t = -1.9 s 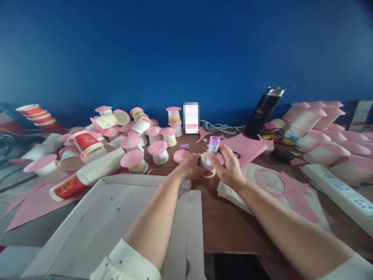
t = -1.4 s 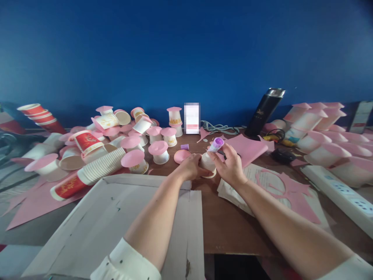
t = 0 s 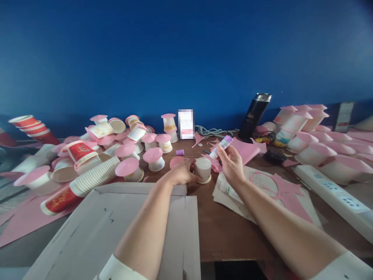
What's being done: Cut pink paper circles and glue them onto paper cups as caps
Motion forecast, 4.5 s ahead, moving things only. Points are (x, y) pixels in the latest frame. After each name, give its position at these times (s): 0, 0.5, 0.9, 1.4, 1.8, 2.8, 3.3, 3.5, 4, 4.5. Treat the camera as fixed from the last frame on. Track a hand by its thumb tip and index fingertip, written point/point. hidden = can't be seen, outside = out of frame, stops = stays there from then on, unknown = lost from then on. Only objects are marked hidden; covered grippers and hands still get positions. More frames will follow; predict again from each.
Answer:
purple glue stick cap: (180, 152) (183, 152) (183, 152) (201, 147) (199, 147) (203, 147) (203, 149) (202, 150) (206, 151) (208, 152)
left hand: (202, 180)/(205, 164) (178, 155)/(183, 151) (182, 154)/(183, 154) (198, 151)/(202, 142) (199, 152)/(202, 143) (201, 151)/(205, 142) (202, 153)/(206, 145) (202, 154)/(206, 147) (199, 148)/(198, 143) (188, 159)/(184, 161)

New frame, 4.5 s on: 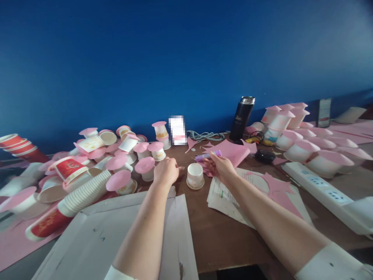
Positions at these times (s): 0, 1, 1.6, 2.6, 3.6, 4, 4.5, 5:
purple and white glue stick: (212, 155) (204, 142) stops
purple glue stick cap: (199, 158) (197, 144) stops
pink paper circle: hidden hidden (182, 152) (194, 168) stops
left hand: (181, 166)/(177, 168) (179, 170)/(176, 169) (179, 157)/(178, 159) (185, 165)/(182, 167) (188, 165)/(185, 167) (190, 165)/(184, 169) stops
right hand: (208, 152)/(211, 157) (206, 156)/(208, 154) (207, 154)/(208, 154) (203, 162)/(207, 167) (203, 165)/(207, 170) (202, 168)/(206, 170) stops

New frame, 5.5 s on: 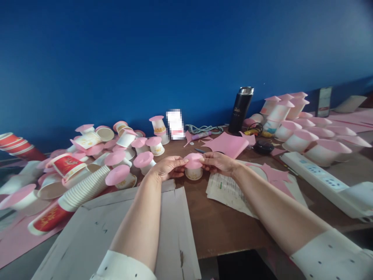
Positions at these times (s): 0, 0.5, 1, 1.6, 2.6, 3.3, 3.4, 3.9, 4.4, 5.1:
left hand: (189, 161)/(185, 162) (189, 161)/(185, 163) (189, 158)/(185, 163) (193, 164)/(188, 162) (193, 166)/(188, 161) (192, 166)/(187, 159) (191, 162)/(185, 155) (190, 156)/(194, 152) (191, 158)/(192, 158) (180, 151)/(179, 144)
right hand: (199, 159)/(203, 164) (199, 159)/(201, 163) (198, 157)/(201, 163) (194, 163)/(196, 164) (194, 164)/(197, 165) (198, 149)/(198, 153) (200, 147)/(199, 147) (195, 155)/(190, 150) (194, 157)/(190, 153) (194, 157)/(191, 153)

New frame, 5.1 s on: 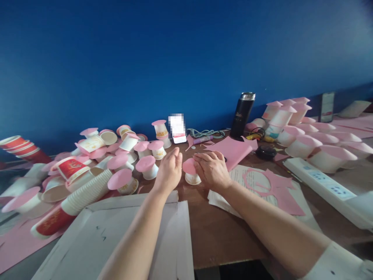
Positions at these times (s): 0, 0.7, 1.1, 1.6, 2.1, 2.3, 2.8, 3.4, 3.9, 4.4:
left hand: (182, 156)/(181, 149) (192, 167)/(191, 157) (193, 167)/(192, 158) (192, 167)/(192, 159) (193, 168)/(191, 157) (193, 168)/(192, 160) (193, 168)/(192, 158) (193, 168)/(191, 158) (194, 169)/(192, 156) (198, 187)/(189, 163)
right hand: (196, 163)/(193, 158) (195, 163)/(192, 156) (196, 164)/(191, 158) (197, 164)/(191, 158) (195, 162)/(190, 159) (195, 162)/(190, 160) (196, 161)/(191, 154) (196, 163)/(190, 156) (196, 163)/(189, 156) (211, 151)/(207, 146)

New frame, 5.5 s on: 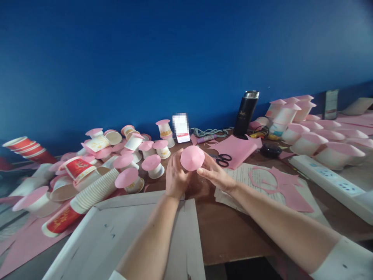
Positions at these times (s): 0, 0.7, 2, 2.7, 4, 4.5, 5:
white paper cup: (192, 166) (194, 166) (182, 157) (185, 152) hidden hidden (111, 151)
pink paper circle: (192, 158) (194, 159) (174, 149) (181, 145) hidden hidden (103, 144)
left hand: (194, 165)/(183, 151) (195, 167)/(186, 152) (187, 158)/(181, 158) (190, 158)/(178, 151) unknown
right hand: (197, 168)/(193, 148) (197, 166)/(191, 150) (192, 175)/(194, 156) (194, 179)/(188, 169) (195, 173)/(189, 173) stops

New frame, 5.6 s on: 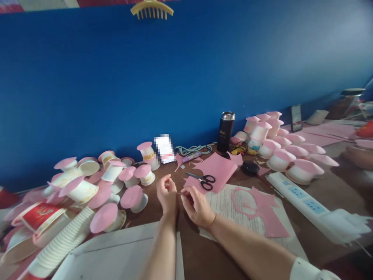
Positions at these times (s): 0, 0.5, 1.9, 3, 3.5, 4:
black-handled scissors: (201, 180) (201, 180) (203, 178) (219, 170) (222, 177) (215, 179)
pink paper sheet with cutouts: (216, 171) (216, 171) (216, 171) (216, 169) (192, 166) (181, 187)
left hand: (170, 178)/(169, 173) (182, 180)/(186, 177) (214, 211)/(222, 212) (202, 191)/(201, 192) (168, 172)/(168, 179) (162, 201)/(160, 197)
right hand: (184, 197)/(181, 193) (206, 165)/(204, 167) (208, 179)/(207, 177) (220, 179)/(213, 168) (227, 186)/(213, 175) (218, 184)/(208, 176)

